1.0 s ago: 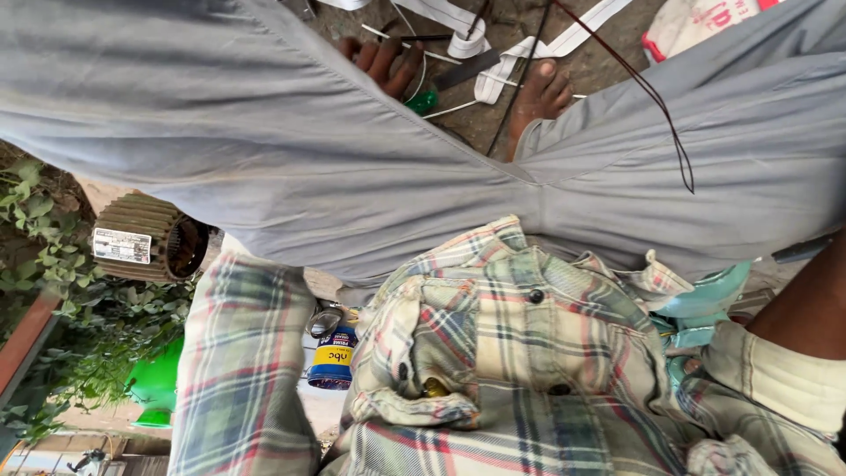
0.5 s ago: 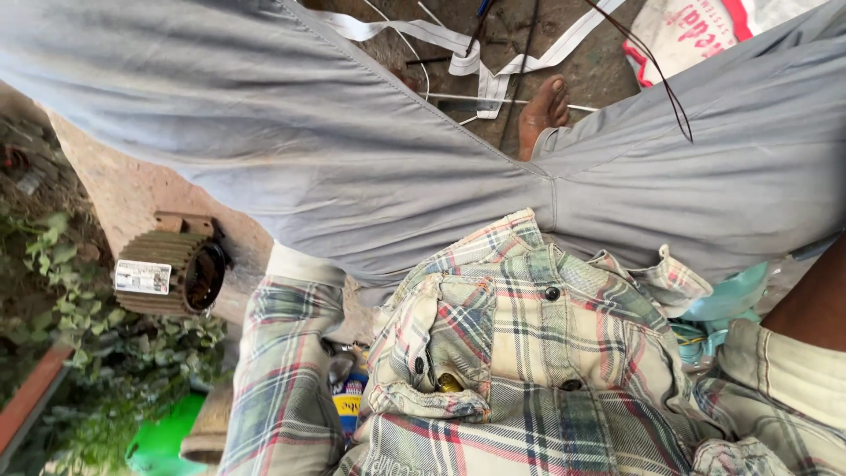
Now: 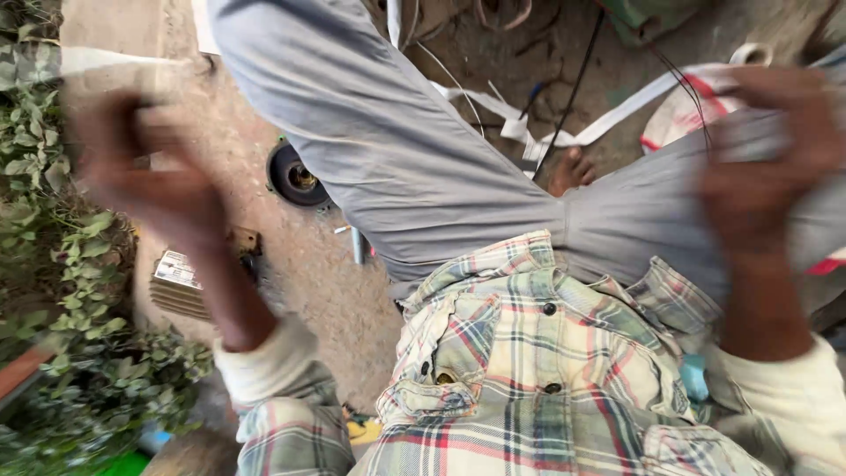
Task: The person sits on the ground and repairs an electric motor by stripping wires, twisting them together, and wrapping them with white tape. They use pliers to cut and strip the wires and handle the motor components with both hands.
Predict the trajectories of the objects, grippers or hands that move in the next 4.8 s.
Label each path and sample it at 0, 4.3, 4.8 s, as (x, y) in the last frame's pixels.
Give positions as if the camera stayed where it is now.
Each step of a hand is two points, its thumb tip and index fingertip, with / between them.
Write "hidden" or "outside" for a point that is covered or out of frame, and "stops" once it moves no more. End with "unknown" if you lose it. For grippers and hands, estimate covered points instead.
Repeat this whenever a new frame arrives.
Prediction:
left hand: (163, 115)/(181, 89) outside unknown

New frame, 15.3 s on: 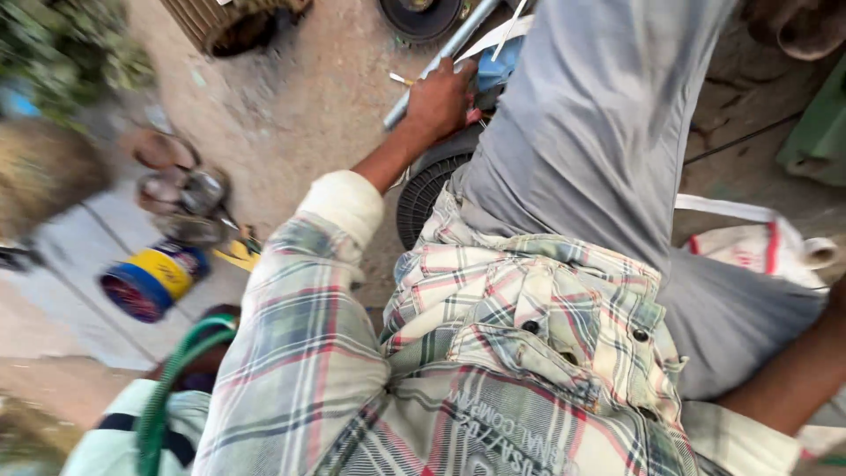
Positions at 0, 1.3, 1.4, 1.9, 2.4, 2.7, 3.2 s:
metal scissors: hidden (511, 19) (540, 53) (619, 139) (832, 150) (803, 216) outside
left hand: (476, 104)/(471, 64) outside outside (662, 150)/(660, 145) (784, 209)/(768, 209) (732, 274)/(780, 244) (745, 269)/outside
right hand: (841, 210)/(828, 219) outside outside outside outside outside outside

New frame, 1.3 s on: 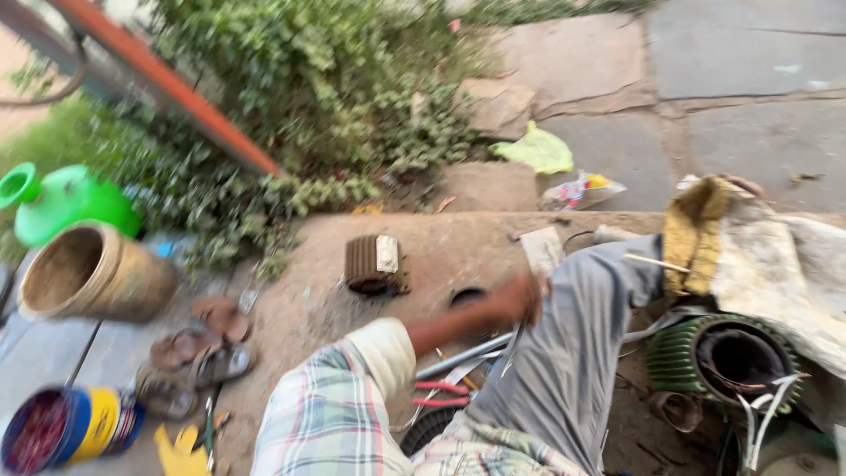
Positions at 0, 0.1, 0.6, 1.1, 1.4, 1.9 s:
metal scissors: (513, 346) (525, 369) (565, 432) outside outside outside
white insulation sleeve piece: hidden hidden (744, 473) (774, 475) outside outside
left hand: (553, 287)/(552, 292) (580, 322)/(583, 336) (590, 447)/(591, 451) outside outside outside
right hand: (779, 435)/(783, 439) (784, 440)/(788, 445) outside outside outside outside

